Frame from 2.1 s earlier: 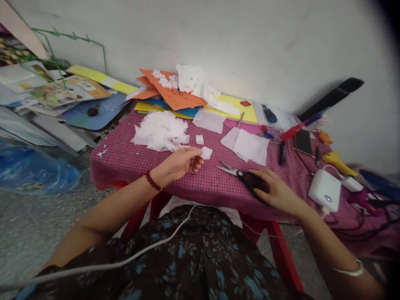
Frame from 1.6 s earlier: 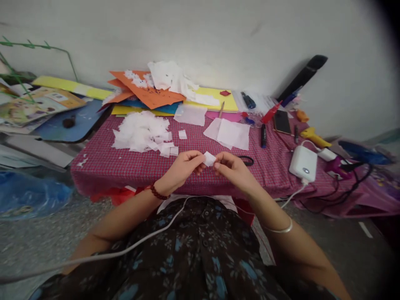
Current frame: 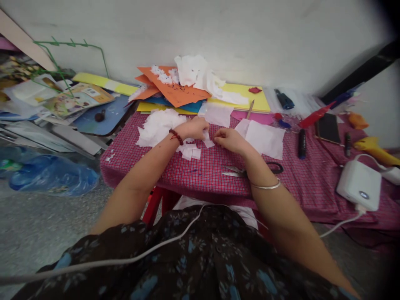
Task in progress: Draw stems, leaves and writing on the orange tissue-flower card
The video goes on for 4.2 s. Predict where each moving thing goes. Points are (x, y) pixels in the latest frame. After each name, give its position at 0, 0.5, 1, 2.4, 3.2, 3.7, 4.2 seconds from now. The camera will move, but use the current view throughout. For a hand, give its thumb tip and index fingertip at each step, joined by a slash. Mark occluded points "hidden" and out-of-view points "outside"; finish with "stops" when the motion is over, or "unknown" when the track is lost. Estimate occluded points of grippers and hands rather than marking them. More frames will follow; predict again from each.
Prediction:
small white tissue square: (209, 143) (210, 135) hidden hidden hidden hidden hidden
small white tissue square: (196, 153) (196, 153) (196, 155) (206, 124) hidden hidden hidden
left hand: (202, 138)/(204, 136) (200, 128)/(199, 132) (190, 118)/(193, 117) (201, 122)/(199, 126) (185, 121)/(184, 125) (189, 116)/(189, 121) (193, 115)/(186, 121)
right hand: (215, 140)/(214, 141) (211, 135)/(214, 139) (197, 151)/(193, 146) (206, 131)/(209, 134) (203, 139)/(197, 137) (186, 146)/(180, 148) (205, 122)/(207, 125)

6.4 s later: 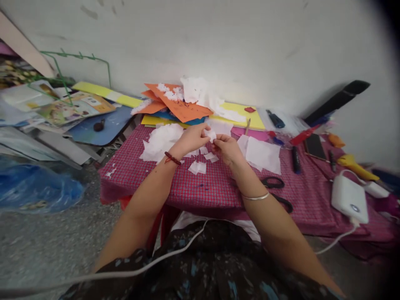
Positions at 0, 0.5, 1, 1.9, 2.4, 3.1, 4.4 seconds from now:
small white tissue square: (194, 167) (194, 167) (194, 167) (196, 167) (205, 145) (214, 137) (213, 140)
left hand: (207, 139)/(210, 132) (210, 134)/(209, 136) (203, 129)/(201, 133) (195, 127)/(198, 127) (207, 127)/(205, 136) (214, 133)/(211, 142) (210, 142)/(211, 147)
right hand: (211, 141)/(212, 140) (213, 143)/(211, 142) (207, 139)/(207, 142) (204, 166)/(192, 166) (209, 144)/(211, 147) (222, 139)/(218, 137) (219, 138)/(214, 141)

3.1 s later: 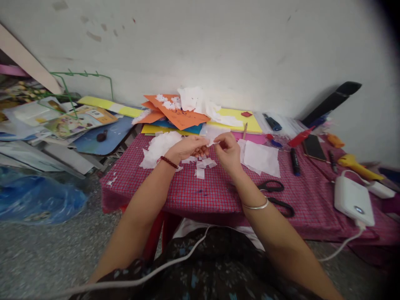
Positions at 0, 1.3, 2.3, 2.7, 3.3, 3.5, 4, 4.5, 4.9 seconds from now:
small white tissue square: (200, 173) (200, 173) (200, 173) (201, 173) (200, 170) (200, 165) (217, 142) hidden hidden
left hand: (210, 139)/(208, 148) (207, 148)/(208, 152) (181, 136)/(183, 136) (188, 134)/(190, 137) (193, 138)/(194, 141) (195, 137)/(196, 141) (215, 141)/(212, 150) (194, 133)/(194, 139) (189, 132)/(186, 135)
right hand: (218, 144)/(214, 143) (216, 144)/(211, 146) (213, 148)/(210, 145) (201, 181)/(199, 175) (201, 175)/(200, 175) (202, 168)/(203, 169) (218, 140)/(221, 144) (218, 141)/(222, 144) (208, 151)/(207, 149)

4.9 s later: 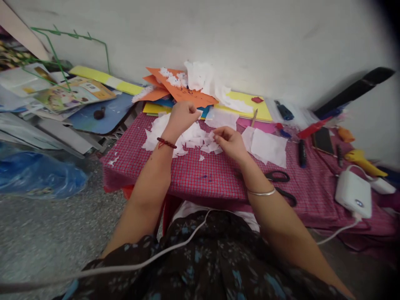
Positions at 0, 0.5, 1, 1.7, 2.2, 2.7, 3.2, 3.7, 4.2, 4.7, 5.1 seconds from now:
white tissue sheet: (269, 148) (269, 148) (269, 148) (269, 148) (269, 148) (269, 148) (269, 148) (269, 148) (257, 149) (270, 142) (266, 133)
white tissue sheet: (248, 137) (248, 137) (248, 137) (248, 137) (248, 137) (248, 137) (248, 137) (241, 143) (225, 129) (217, 121) (217, 121)
left hand: (196, 114)/(193, 117) (195, 115)/(192, 117) (195, 111)/(190, 112) (192, 116)/(193, 114) (216, 112)/(219, 123) (216, 160)/(220, 152) (234, 146)/(234, 144) (252, 137)/(251, 128) (228, 117)/(233, 107) (266, 131)/(262, 112) (263, 122)/(267, 121)
right hand: (215, 137)/(214, 135) (213, 143)/(212, 142) (197, 142)/(196, 139) (257, 152)/(249, 147) (291, 183)/(284, 177) (287, 192)/(280, 182) unknown

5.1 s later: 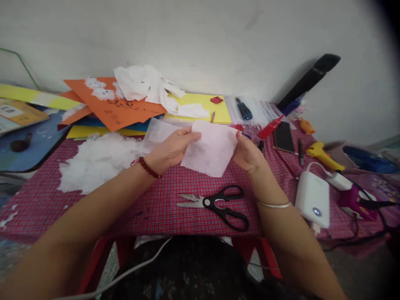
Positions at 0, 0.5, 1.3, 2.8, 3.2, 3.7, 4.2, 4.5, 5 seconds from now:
black-handled scissors: (214, 204) (214, 204) (214, 204) (224, 212) (258, 196) (249, 202) stops
white tissue sheet: (210, 148) (197, 168) (206, 147) (200, 173) (198, 182) (187, 210) (187, 204) stops
left hand: (203, 138)/(207, 135) (196, 150)/(197, 151) (193, 155)/(193, 156) (182, 192)/(192, 191) (183, 205)/(193, 198) (165, 243)/(178, 231) (159, 223)/(151, 238) (160, 229)/(147, 233) (177, 253)/(178, 236)
right hand: (231, 132)/(223, 136) (211, 158)/(206, 158) (215, 144)/(214, 143) (232, 222)/(222, 201) (255, 204)/(258, 190) (210, 233)/(197, 216) (200, 201)/(200, 200) (199, 201)/(198, 192) (203, 204)/(198, 189)

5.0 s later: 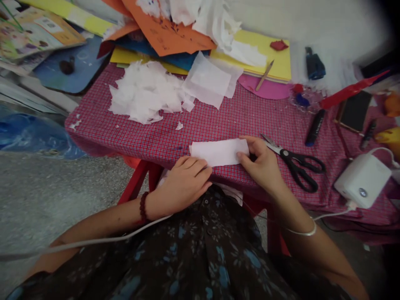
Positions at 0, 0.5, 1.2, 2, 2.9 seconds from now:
left hand: (211, 183)/(212, 173) (191, 140)/(190, 144) (190, 146)/(188, 150) (192, 149)/(214, 146) (217, 159)/(215, 161)
right hand: (239, 154)/(237, 140) (237, 153)/(237, 140) (239, 154)/(239, 138) (238, 153)/(237, 138) (227, 152)/(224, 149)

